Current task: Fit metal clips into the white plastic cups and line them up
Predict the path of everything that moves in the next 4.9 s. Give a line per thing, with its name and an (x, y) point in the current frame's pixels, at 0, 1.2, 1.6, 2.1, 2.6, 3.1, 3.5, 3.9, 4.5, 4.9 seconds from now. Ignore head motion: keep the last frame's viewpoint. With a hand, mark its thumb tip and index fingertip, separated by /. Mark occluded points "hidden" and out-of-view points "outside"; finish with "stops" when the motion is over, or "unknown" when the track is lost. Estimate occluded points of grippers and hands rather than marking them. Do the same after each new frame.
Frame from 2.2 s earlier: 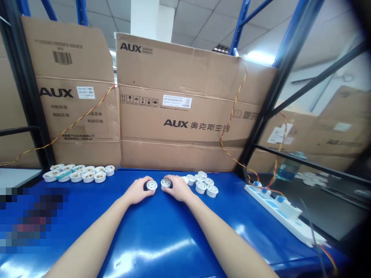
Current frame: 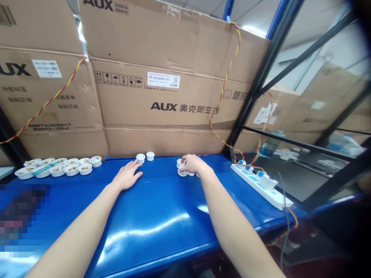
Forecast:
white plastic cup: (183, 171) (144, 169) (137, 166) (130, 171) (127, 162) (131, 156) stops
white plastic cup: (180, 163) (151, 162) (145, 163) (150, 166) (162, 160) (158, 155) stops
white plastic cup: (189, 162) (189, 162) (189, 162) (189, 162) (189, 162) (189, 162) (189, 162) (182, 163) (171, 165) (163, 165)
left hand: (142, 172)/(143, 165) (145, 175)/(142, 172) (138, 172)/(139, 162) (127, 173)/(137, 171) (129, 167)/(127, 167) (134, 169)/(136, 171) (132, 179)/(136, 171) (152, 192)/(154, 175) (151, 177)/(155, 174) (140, 172)/(146, 170)
right hand: (180, 172)/(181, 164) (165, 169)/(157, 156) (154, 168)/(144, 158) (153, 167)/(145, 165) (161, 165)/(163, 164) (156, 168)/(156, 163) (145, 178)/(149, 167) (165, 156)/(166, 151) (164, 164)/(165, 159) (162, 169)/(161, 162)

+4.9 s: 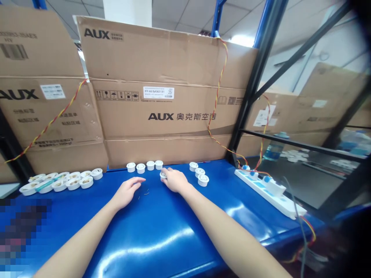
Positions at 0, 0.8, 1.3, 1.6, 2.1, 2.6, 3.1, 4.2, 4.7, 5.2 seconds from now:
white plastic cup: hidden (144, 178) (137, 181) (130, 178) (132, 172) (132, 172) hidden (127, 174) stops
white plastic cup: (163, 175) (158, 176) (153, 179) (160, 172) stops
white plastic cup: (194, 166) (194, 166) (194, 166) (194, 166) (194, 166) (193, 166) hidden hidden (139, 181) (137, 180)
white plastic cup: (200, 172) (200, 172) (200, 172) (200, 172) (200, 172) hidden hidden (152, 180) (154, 180) (151, 181)
left hand: (140, 183)/(146, 181) (146, 182)/(147, 172) (136, 184)/(143, 182) (131, 184)/(127, 175) (136, 185)/(136, 180) (136, 179)/(135, 170) (144, 175)/(144, 173) (141, 187)/(150, 176) (142, 184)/(143, 178) (137, 184)/(148, 180)
right hand: (162, 179)/(161, 172) (158, 182)/(156, 172) (154, 180)/(148, 179) (161, 179)/(167, 175) (158, 181)/(158, 178) (186, 173)/(191, 163) (189, 173)/(184, 168) (157, 184)/(152, 175) (155, 187)/(154, 173) (153, 182)/(147, 180)

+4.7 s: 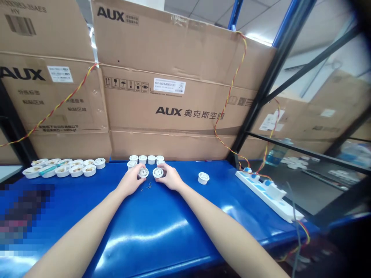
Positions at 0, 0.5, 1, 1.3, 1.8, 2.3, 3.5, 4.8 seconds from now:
white plastic cup: (143, 173) (141, 172) (139, 171) (143, 165) stops
white plastic cup: (158, 173) (155, 174) (155, 169) (153, 165) stops
white plastic cup: (203, 178) (203, 178) (203, 178) (203, 178) (203, 180) (171, 177) (178, 164) (171, 165)
left hand: (145, 176)/(147, 170) (141, 175)/(151, 173) (140, 176)/(138, 176) (144, 176)/(145, 172) (148, 182)/(156, 175) (149, 185)/(157, 184) (148, 185)/(156, 180) (138, 178)/(142, 178)
right hand: (157, 180)/(157, 167) (157, 175)/(150, 173) (158, 176)/(162, 179) (154, 178)/(152, 170) (189, 174)/(195, 167) (168, 184)/(169, 173) (175, 166)/(179, 160) (166, 177)/(170, 180)

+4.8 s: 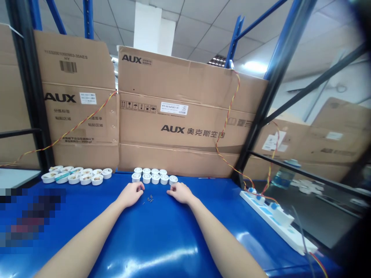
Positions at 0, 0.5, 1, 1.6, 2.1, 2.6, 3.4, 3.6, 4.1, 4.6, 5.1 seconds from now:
left hand: (141, 191)/(145, 191) (146, 186)/(145, 190) (146, 186)/(145, 190) (144, 190)/(145, 191) (145, 190)/(146, 191) (134, 183)/(136, 173) (138, 185)/(138, 181) (140, 182)/(140, 173) (151, 193)/(156, 190) (151, 189)/(153, 189) (141, 185)/(138, 177)
right hand: (168, 191)/(172, 195) (168, 191)/(172, 195) (168, 191)/(173, 195) (168, 191)/(172, 195) (168, 191)/(173, 195) (168, 191)/(173, 195) (146, 202)/(144, 202) (145, 202)/(145, 204) (155, 187)/(155, 191) (153, 188)/(153, 189) (159, 187)/(159, 189)

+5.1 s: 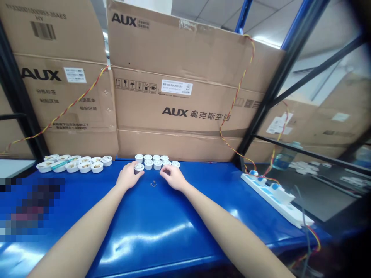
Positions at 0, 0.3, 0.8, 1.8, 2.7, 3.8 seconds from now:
white plastic cup: (139, 168) (150, 172) (154, 173) (158, 173) (192, 172) (192, 172)
left hand: (143, 171)/(139, 164) (149, 175)/(151, 166) (153, 176)/(155, 169) (156, 177)/(158, 168) (147, 172)/(145, 168) (147, 173)/(148, 164)
right hand: (161, 172)/(161, 174) (160, 172)/(159, 173) (158, 173)/(157, 175) (155, 176)/(158, 168) (159, 180)/(156, 181) (163, 183)/(162, 183)

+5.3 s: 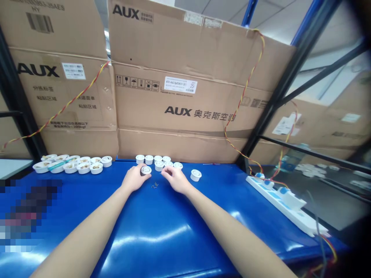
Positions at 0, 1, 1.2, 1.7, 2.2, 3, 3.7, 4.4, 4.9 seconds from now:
white plastic cup: (146, 170) (156, 174) (157, 175) (161, 174) (193, 175) (198, 174) stops
white plastic cup: (159, 165) (159, 165) (159, 165) (159, 165) (159, 165) (163, 173) (142, 167) (148, 170) (158, 177)
small metal clip: hidden hidden hidden hidden hidden hidden (157, 186) (160, 180) (161, 172)
left hand: (150, 175)/(148, 167) (157, 177)/(159, 170) (158, 178)/(159, 171) (159, 179)/(161, 166) (150, 173)/(151, 166) (160, 181)/(162, 168) (147, 170)/(145, 163) (149, 174)/(153, 164) (157, 181)/(164, 169)
right hand: (162, 172)/(162, 176) (161, 172)/(161, 176) (159, 173)/(160, 176) (157, 180)/(159, 167) (189, 176)/(193, 173) (163, 175)/(167, 171) (161, 186)/(158, 187) (162, 181)/(162, 183) (164, 174)/(163, 177)

